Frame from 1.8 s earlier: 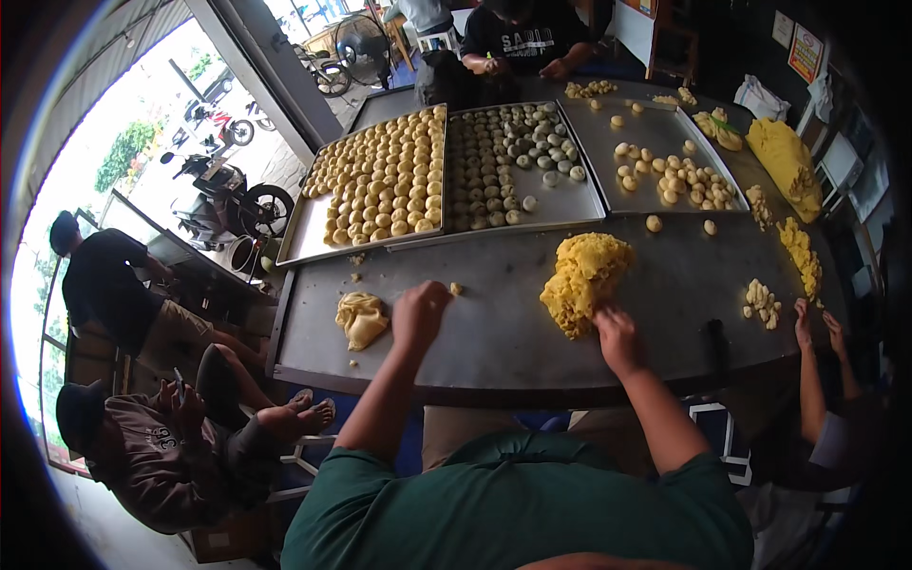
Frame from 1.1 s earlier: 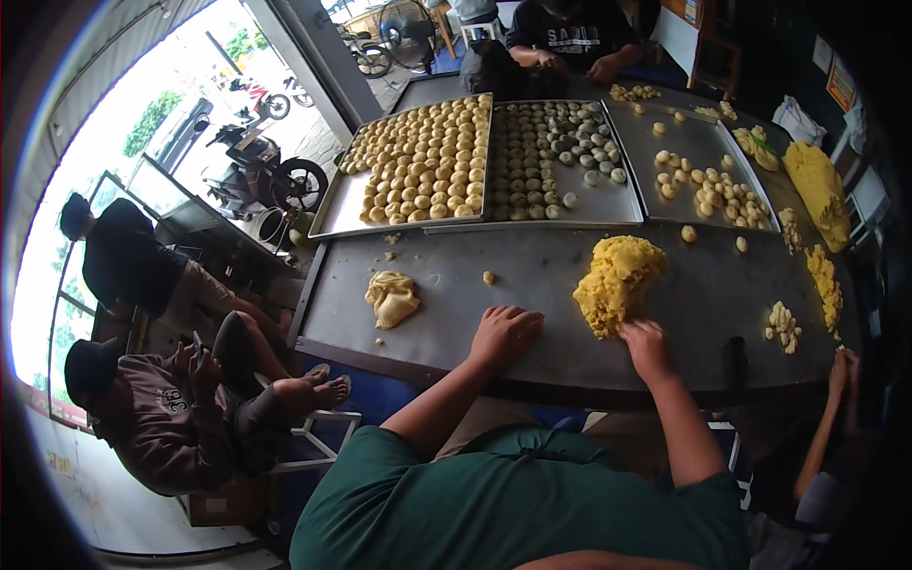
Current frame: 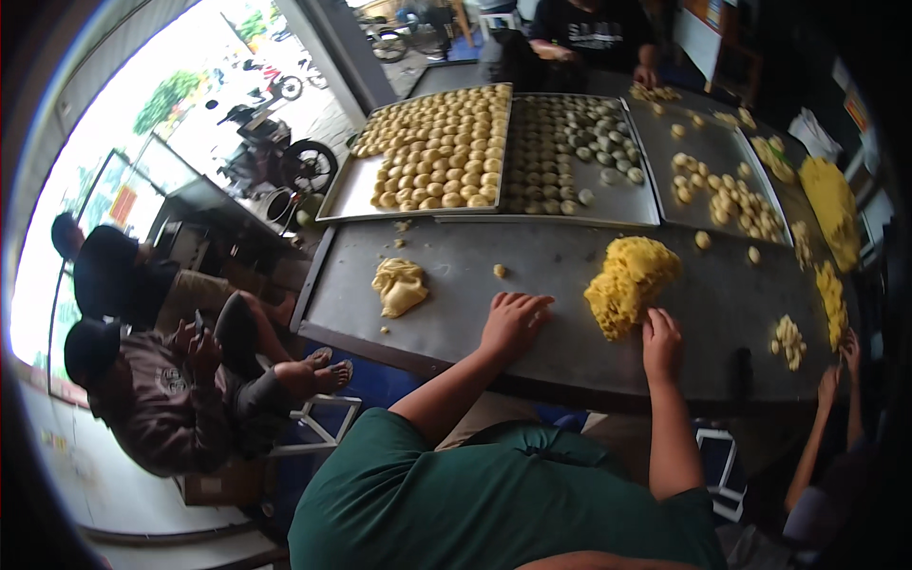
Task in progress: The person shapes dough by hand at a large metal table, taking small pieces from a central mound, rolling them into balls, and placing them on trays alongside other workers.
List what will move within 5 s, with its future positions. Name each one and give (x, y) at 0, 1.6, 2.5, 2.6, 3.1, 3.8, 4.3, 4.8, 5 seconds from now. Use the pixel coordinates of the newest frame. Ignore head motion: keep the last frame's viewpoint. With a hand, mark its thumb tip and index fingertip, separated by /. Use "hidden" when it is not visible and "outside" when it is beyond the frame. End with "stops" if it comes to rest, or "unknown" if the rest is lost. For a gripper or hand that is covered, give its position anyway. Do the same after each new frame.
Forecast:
pale dough piece: hidden hidden hidden hidden (517, 321) (591, 326) (570, 345) stops
small yellow filling lump: hidden (651, 357) (653, 323) (650, 320) (650, 314) (594, 326) (574, 344) hidden hidden
left hand: (547, 317)/(548, 307) (548, 320)/(548, 308) (573, 294)/(562, 290) (564, 279)/(553, 277) (514, 294)/(503, 295) (565, 315)/(587, 322) (581, 366)/(579, 343) stops
right hand: (645, 323)/(648, 314) (648, 359)/(652, 340) (648, 329)/(660, 307) (644, 328)/(657, 305) (642, 329)/(652, 312) (602, 343)/(608, 329) (574, 367)/(571, 352) stops

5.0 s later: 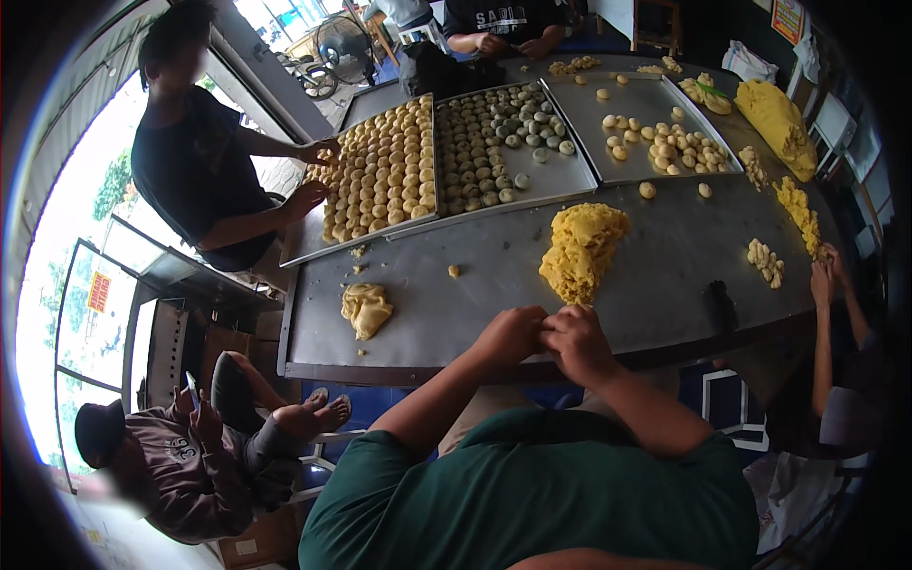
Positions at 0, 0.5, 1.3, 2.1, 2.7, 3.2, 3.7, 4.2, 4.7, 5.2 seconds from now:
pale dough piece: (537, 320) (534, 310) (530, 293) (508, 314) (494, 326) hidden hidden hidden hidden hidden
pale dough piece: (453, 271) (453, 271) (453, 271) (453, 271) (453, 271) (468, 284) (482, 296) hidden hidden hidden
left hand: (549, 341)/(544, 323) (553, 345)/(547, 321) (530, 281)/(522, 244) (511, 292)/(497, 253) (501, 332)/(495, 310) (454, 276)/(447, 267) (489, 301)/(485, 283) (485, 300)/(478, 287) (487, 302)/(482, 288) (487, 299)/(482, 293)
right hand: (545, 339)/(539, 326) (546, 335)/(543, 324) (546, 292)/(530, 288) (581, 289)/(588, 271) (598, 287)/(606, 267) (582, 291)/(577, 273) (589, 309)/(589, 303) (608, 296)/(606, 287) (589, 314)/(584, 292) (599, 288)/(596, 266)

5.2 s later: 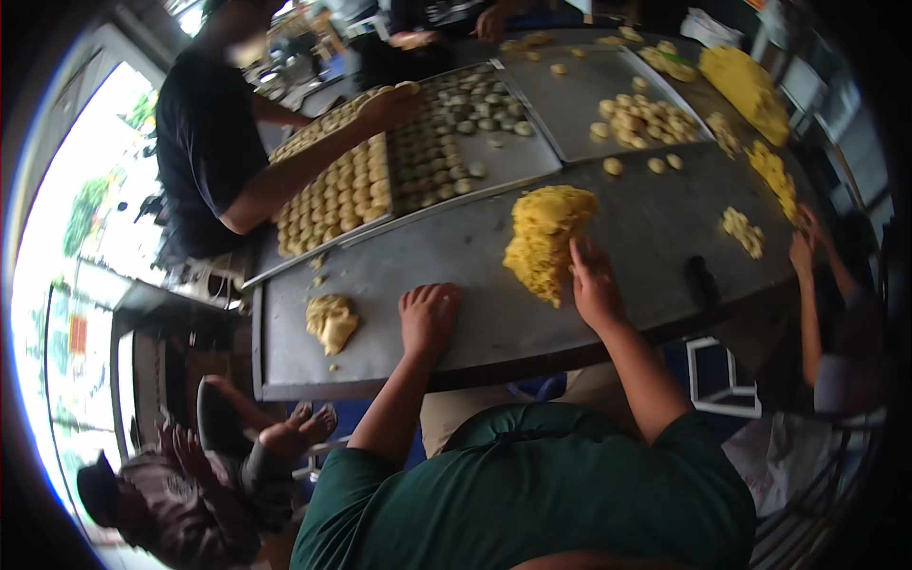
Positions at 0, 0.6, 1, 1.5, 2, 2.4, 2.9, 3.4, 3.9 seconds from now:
small yellow filling lump: hidden (590, 269) (592, 274) (584, 284) (575, 295) (588, 284) (602, 272) (615, 261) (613, 258)
left hand: (457, 296)/(452, 291) (465, 298)/(459, 284) (453, 298)/(447, 289) (453, 293)/(443, 281) (454, 291)/(450, 281) (458, 296)/(449, 286) (458, 293)/(451, 281) (448, 258)/(442, 260) (453, 263)/(448, 262)
right hand: (575, 276)/(570, 253) (587, 280)/(584, 257) (591, 275)/(587, 260) (582, 282)/(582, 271) (569, 300)/(566, 289) (575, 302)/(569, 287) (594, 268)/(591, 252) (608, 271)/(612, 246) (607, 263)/(613, 239)

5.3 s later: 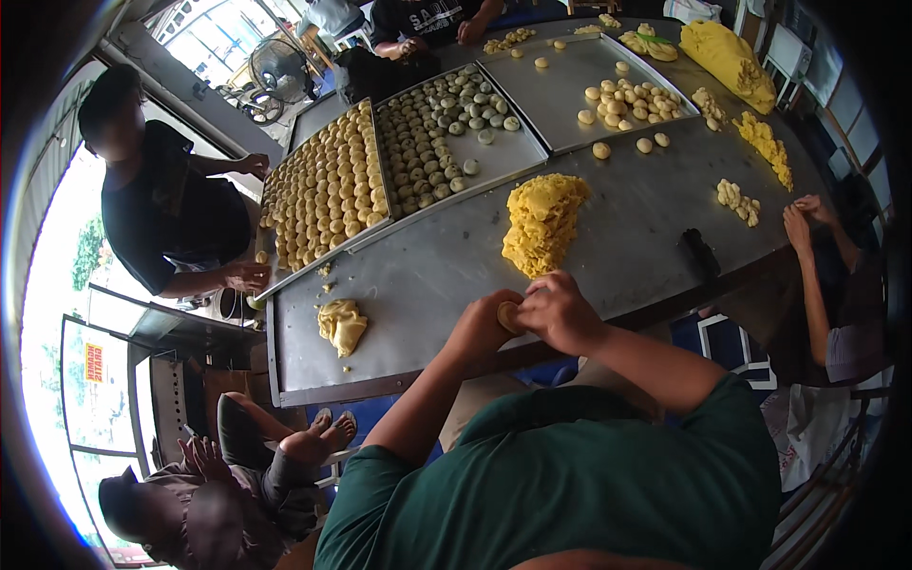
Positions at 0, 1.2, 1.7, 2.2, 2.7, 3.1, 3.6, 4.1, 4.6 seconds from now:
pale dough piece: (509, 316) hidden (503, 274) (502, 273) (477, 309) (468, 241) (456, 146) hidden hidden
left hand: (529, 327)/(519, 308) (530, 312)/(520, 306) (488, 261)/(480, 229) (482, 247)/(463, 225) (476, 291)/(448, 253) (461, 287)/(464, 270) (428, 290)/(420, 268) (460, 317)/(452, 292) (459, 315)/(453, 292)
right hand: (525, 326)/(513, 316) (519, 294)/(518, 253) (514, 276)/(505, 271) (506, 283)/(506, 270) (536, 291)/(535, 271) (567, 261)/(569, 248) (562, 260)/(562, 251) (566, 257)/(565, 253) (571, 255)/(571, 248)

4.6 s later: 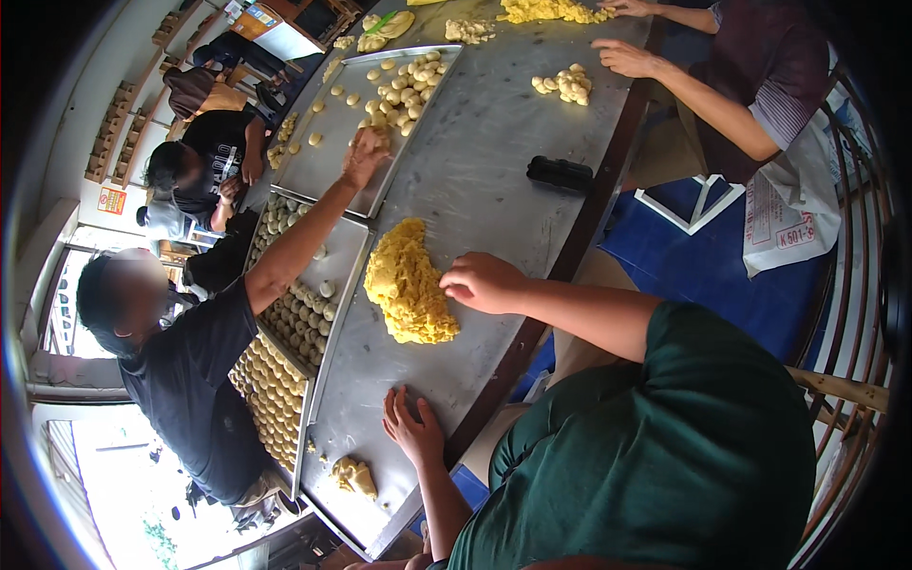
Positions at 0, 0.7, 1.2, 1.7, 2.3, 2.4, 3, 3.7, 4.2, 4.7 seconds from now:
handful of small dough pieces: hidden (555, 83) (459, 247) (373, 407) stops
left hand: (421, 403)/(401, 389) (422, 401)/(403, 389) (383, 388)/(360, 376) (365, 407)/(356, 404) (386, 436)/(378, 433) (384, 433)/(380, 430) (392, 425)/(388, 425) (386, 437)/(382, 434) (390, 445)/(381, 434) (413, 396)/(409, 388)
right hand: (453, 287)/(449, 281) (534, 81)/(546, 70) (390, 369)/(363, 328) (445, 297)/(431, 272) (449, 279)/(443, 273) (470, 289)/(460, 281) (480, 275)/(468, 267) (482, 285)/(470, 278) (474, 271)/(463, 258) (446, 295)/(441, 287)

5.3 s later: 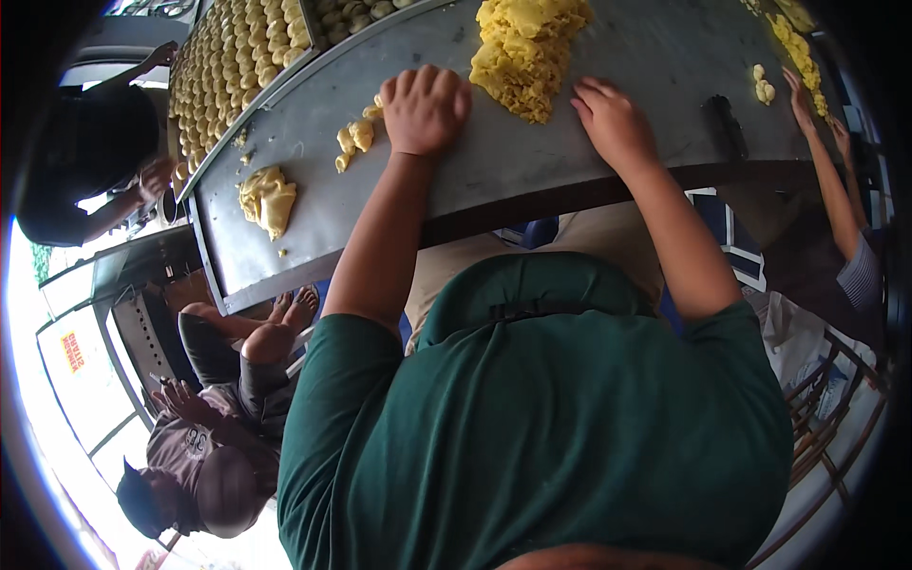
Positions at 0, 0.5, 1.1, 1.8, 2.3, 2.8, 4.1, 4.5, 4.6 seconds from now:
pale dough piece: hidden hidden (428, 141) (493, 171) (481, 145) (490, 128) (479, 124) (447, 130) hidden
small yellow filling lump: hidden hidden (580, 123) (496, 170) (485, 144) (494, 127) hidden hidden hidden
left hand: (454, 70)/(439, 75) (438, 82)/(426, 89) (414, 133)/(416, 127) (516, 188)/(509, 164) (513, 173)/(499, 132) (521, 156)/(499, 117) (461, 93)/(417, 48) (440, 107)/(398, 72) (449, 133)/(436, 89)
right hand: (584, 93)/(580, 75) (585, 97)/(572, 72) (587, 129)/(592, 109) (515, 179)/(500, 167) (505, 169)/(496, 157) (517, 151)/(500, 138) (485, 129)/(478, 117) (504, 122)/(509, 91) (555, 87)/(564, 62)

